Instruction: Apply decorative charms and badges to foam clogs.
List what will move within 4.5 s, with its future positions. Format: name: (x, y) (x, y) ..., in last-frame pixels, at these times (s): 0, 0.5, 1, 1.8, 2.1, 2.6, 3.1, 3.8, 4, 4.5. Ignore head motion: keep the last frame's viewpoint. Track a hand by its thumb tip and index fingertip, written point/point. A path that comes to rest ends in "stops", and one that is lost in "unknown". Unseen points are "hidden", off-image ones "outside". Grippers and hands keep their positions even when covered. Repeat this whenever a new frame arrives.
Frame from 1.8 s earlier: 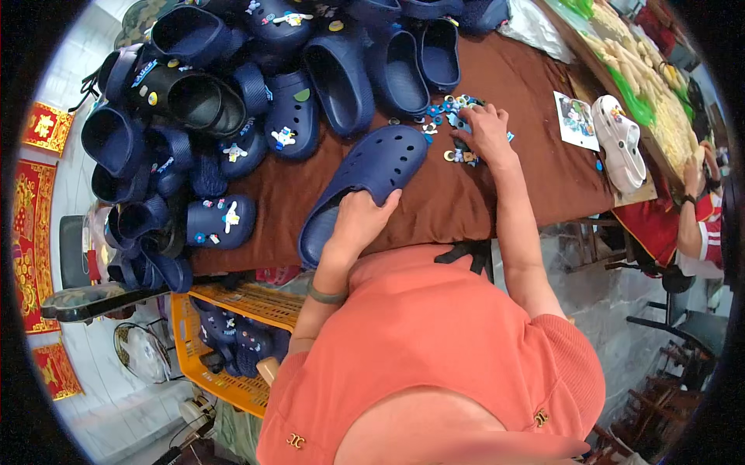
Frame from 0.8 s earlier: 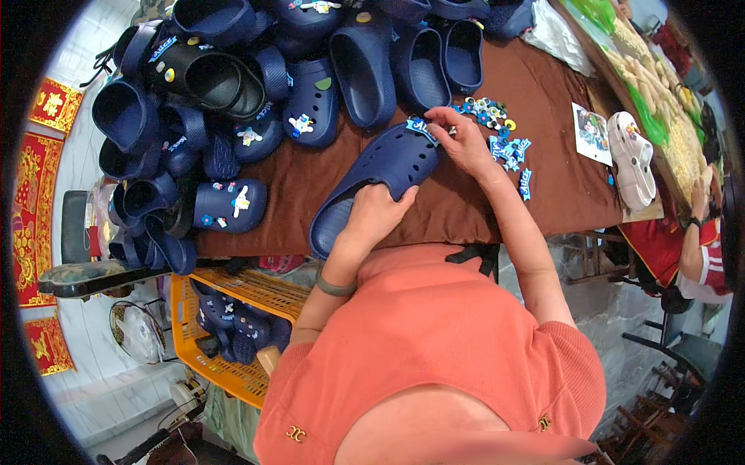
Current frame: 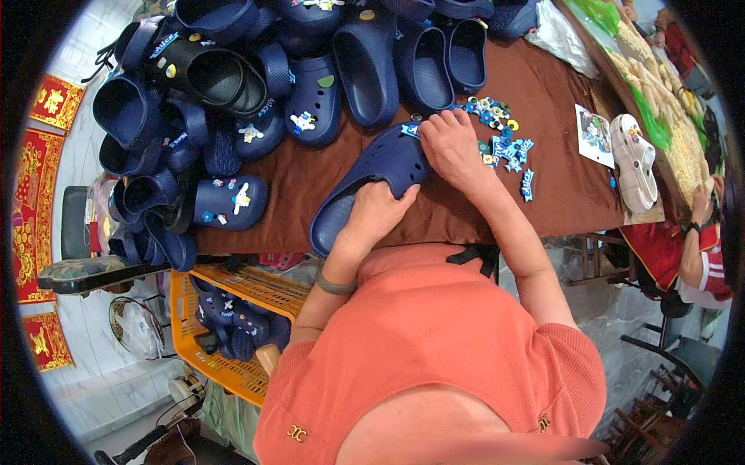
dark green charm: hidden hidden hidden hidden hidden (483, 147) (483, 147) (483, 135) (483, 132) (483, 124)
right hand: (426, 134)/(429, 133) (429, 144)/(422, 137) (430, 143)/(410, 125) (425, 149)/(411, 126) (430, 149)/(412, 125) (417, 146)/(404, 129) (411, 147)/(406, 137) (479, 150)/(479, 136) (484, 150)/(480, 137) (481, 133)/(484, 124)

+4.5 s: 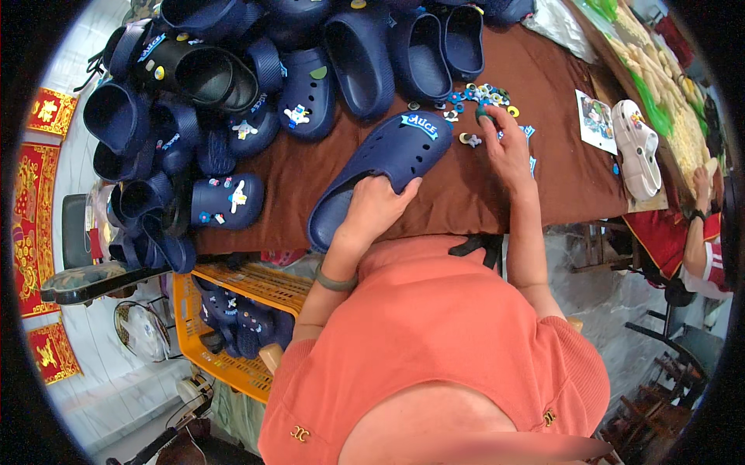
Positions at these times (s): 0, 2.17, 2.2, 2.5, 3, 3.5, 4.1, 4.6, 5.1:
dark green charm: (482, 112) (433, 102) (433, 102) (432, 103) (428, 104) (419, 139) (415, 137) stops
left hand: (418, 181)/(395, 188) (418, 182)/(398, 187) (418, 182)/(398, 187) (419, 181)/(396, 189) (411, 169)/(386, 190) (412, 169)/(391, 187) (412, 169)/(389, 186) (409, 165)/(386, 185) (409, 163)/(386, 180)
right hand: (481, 121)/(484, 112) (438, 98)/(432, 96) (438, 98)/(432, 96) (436, 100)/(432, 98) (433, 108)/(433, 98) (424, 145)/(427, 134) (446, 154)/(423, 134) (433, 152)/(422, 137) (430, 148)/(418, 139)

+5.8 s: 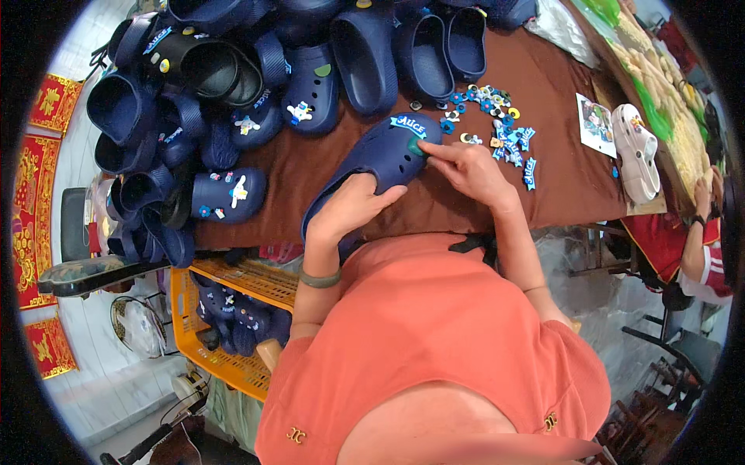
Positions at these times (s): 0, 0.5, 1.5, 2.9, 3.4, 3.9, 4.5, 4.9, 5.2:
small white figure charm: (475, 139) (475, 140) (407, 163) (391, 164) stops
left hand: (404, 186)/(383, 188) (404, 188)/(385, 181) (402, 194)/(389, 183) (396, 181)/(379, 173) (399, 180)/(372, 180) (391, 172)/(373, 173) (383, 158)/(362, 184) (404, 176)/(375, 197) (394, 168)/(374, 187)
right hand: (437, 162)/(427, 154) (478, 144)/(479, 132) (412, 176)/(413, 159) (419, 179)/(399, 156) (505, 133)/(513, 127) (490, 132)/(500, 120) stops

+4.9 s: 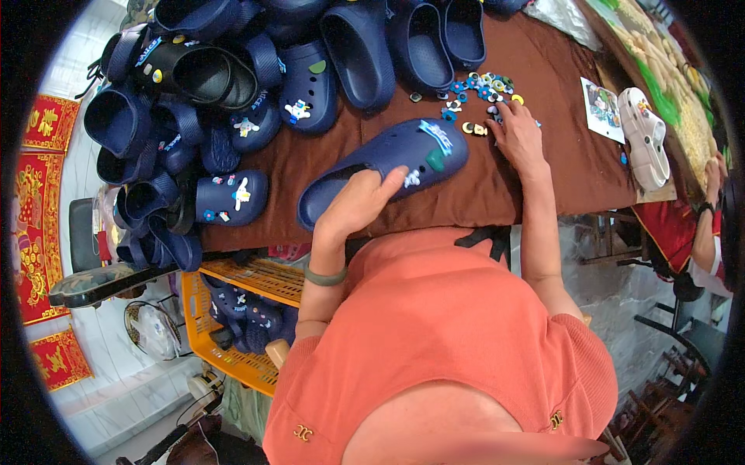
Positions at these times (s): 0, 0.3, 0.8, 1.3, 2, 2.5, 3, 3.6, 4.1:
navy blue foam clog: (384, 170) (381, 163) (399, 154) (375, 153) (368, 169) (376, 163) (398, 178) (416, 172) (416, 169)
left hand: (404, 171)/(377, 193) (395, 163)/(375, 182) (411, 195)/(397, 179) (362, 189)/(363, 163) (367, 180)/(345, 165) (372, 164)/(355, 154) (408, 192)/(396, 152) (411, 190)/(408, 145) (418, 201)/(410, 126)

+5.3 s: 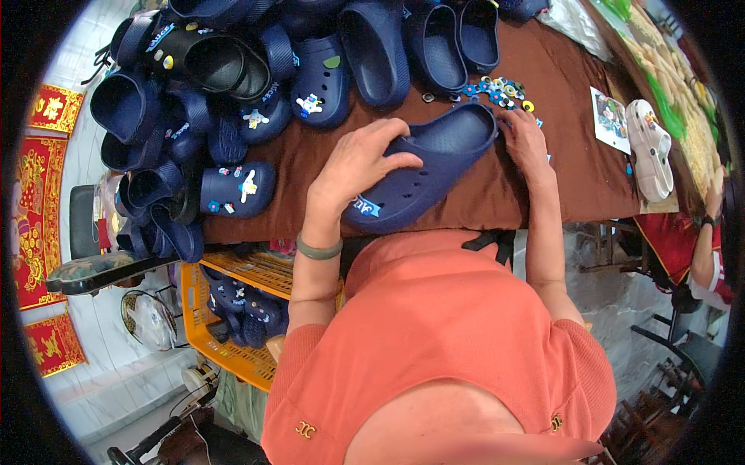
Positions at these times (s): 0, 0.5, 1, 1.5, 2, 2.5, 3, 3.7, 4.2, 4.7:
navy blue foam clog: (419, 166) (433, 128) (401, 195) (403, 158) stops
blue Alice banner charm: (365, 207) (365, 207) (365, 207) (365, 207) (467, 140) hidden hidden hidden hidden (476, 120)
left hand: (418, 163)/(407, 139) (440, 139)/(419, 109) (411, 175)/(376, 188) (420, 156)/(420, 159) (421, 150)/(430, 146) (425, 154)/(433, 151) (424, 149)/(427, 152) (423, 148)/(432, 145) (423, 149)/(431, 145) (411, 131)/(423, 150)
right hand: (503, 122)/(502, 115) (502, 122)/(501, 119) (500, 122)/(500, 117) (501, 118)/(503, 115) (450, 134)/(457, 121) (438, 137)/(462, 143) (481, 107)/(499, 127) (446, 183)/(431, 134) (455, 135)/(451, 125) (425, 182)/(424, 132)

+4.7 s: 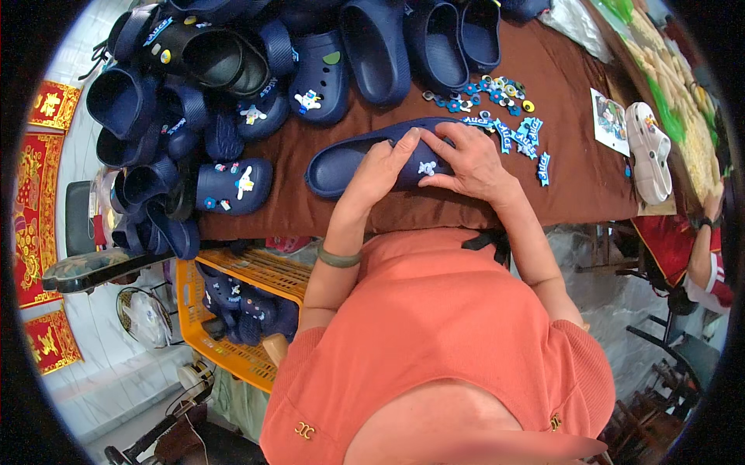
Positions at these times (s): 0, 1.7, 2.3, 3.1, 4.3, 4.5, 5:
left hand: (411, 129)/(423, 148) (413, 142)/(415, 153) (413, 143)/(413, 157) (415, 139)/(398, 170) stops
right hand: (424, 181)/(424, 131) (484, 114)/(491, 119) (482, 125)/(483, 112) stops

